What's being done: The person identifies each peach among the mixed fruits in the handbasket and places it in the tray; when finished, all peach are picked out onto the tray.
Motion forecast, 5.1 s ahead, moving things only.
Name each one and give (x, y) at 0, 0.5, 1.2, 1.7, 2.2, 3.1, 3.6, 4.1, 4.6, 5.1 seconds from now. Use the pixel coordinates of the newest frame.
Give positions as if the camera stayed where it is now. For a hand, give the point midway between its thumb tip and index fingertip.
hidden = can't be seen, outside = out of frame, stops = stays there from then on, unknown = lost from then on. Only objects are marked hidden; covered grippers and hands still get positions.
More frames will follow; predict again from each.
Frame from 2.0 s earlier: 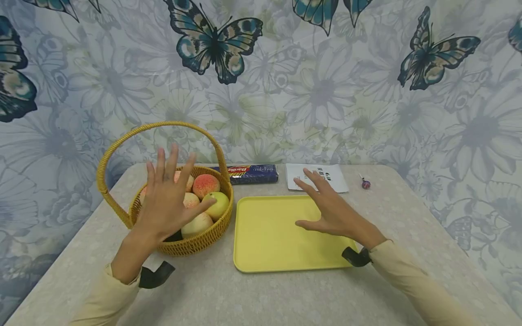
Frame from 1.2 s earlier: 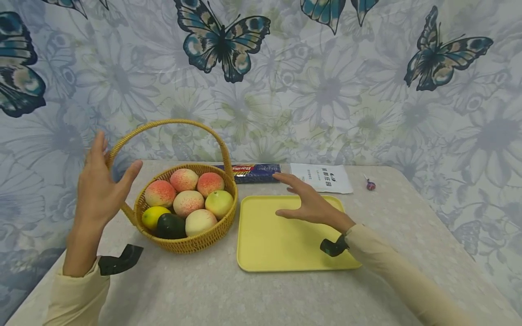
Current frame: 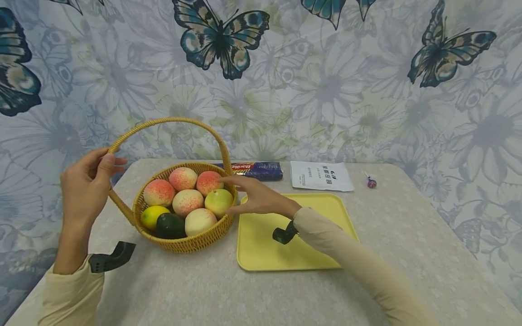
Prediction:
pink and cream peach: (201, 223) (201, 223) (201, 223) (201, 223) (198, 221) (197, 221) (194, 219) (198, 207) (199, 211) (203, 209)
right hand: (215, 196) (196, 203) (184, 214) (188, 220) (187, 220) (189, 221) (184, 217) (187, 203) (188, 210) (193, 205)

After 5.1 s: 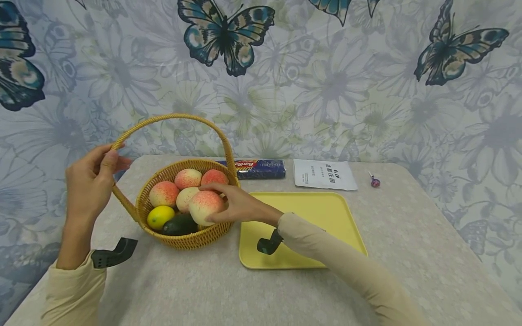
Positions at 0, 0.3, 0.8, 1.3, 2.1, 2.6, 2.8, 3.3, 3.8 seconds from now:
pink and cream peach: (206, 207) (209, 206) (214, 206) (225, 211) (247, 210) (259, 203) (262, 203) (266, 203) (266, 206)
right hand: (196, 204) (200, 201) (206, 201) (218, 205) (238, 205) (253, 199) (255, 199) (259, 200) (259, 201)

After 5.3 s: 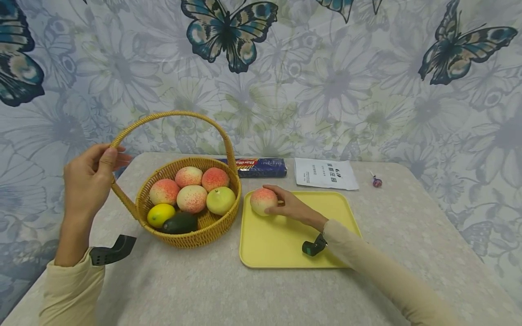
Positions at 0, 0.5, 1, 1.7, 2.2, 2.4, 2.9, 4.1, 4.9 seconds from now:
right hand: (258, 198) (257, 196) (248, 183) (210, 181) (191, 184) (184, 186) (179, 186) (177, 192) (179, 199)

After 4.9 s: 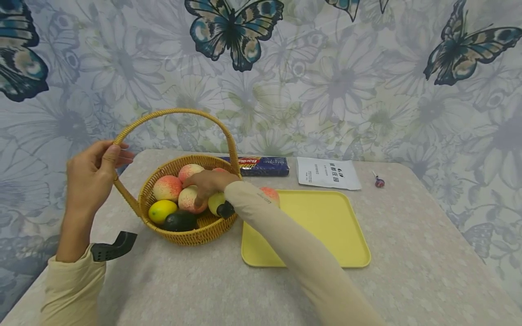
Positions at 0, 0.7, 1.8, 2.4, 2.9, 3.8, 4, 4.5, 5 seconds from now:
pink speckled peach: (193, 199) (193, 199) (190, 197) (193, 197) (200, 192) (217, 191) (221, 189) (235, 194) (246, 198)
right hand: (182, 197) (183, 198) (179, 198) (183, 196) (190, 188) (208, 186) (213, 186) (228, 190) (238, 194)

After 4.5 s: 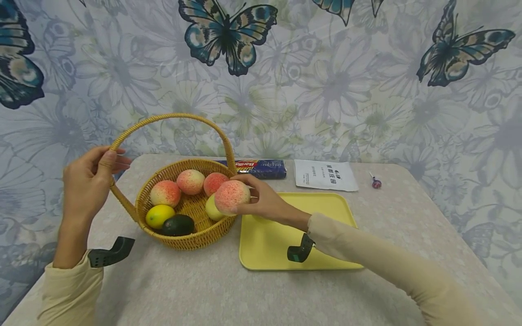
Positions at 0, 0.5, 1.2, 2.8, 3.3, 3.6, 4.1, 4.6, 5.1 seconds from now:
pink speckled peach: (232, 197) (243, 202) (264, 200) (295, 194) (298, 199) (298, 201) stops
right hand: (225, 194) (236, 198) (256, 196) (287, 191) (290, 194) (290, 196) stops

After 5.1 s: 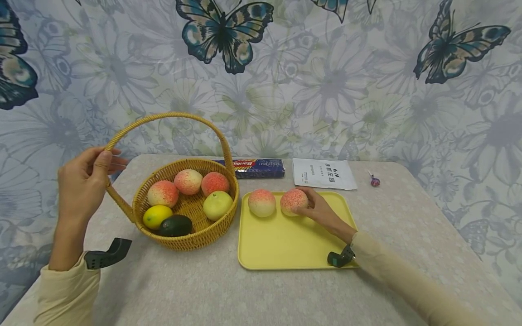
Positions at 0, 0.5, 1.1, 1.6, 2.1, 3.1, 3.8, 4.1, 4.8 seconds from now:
right hand: (288, 198) (288, 198) (289, 197) (289, 192) (279, 177) (222, 179) (203, 177) (198, 174) (195, 173)

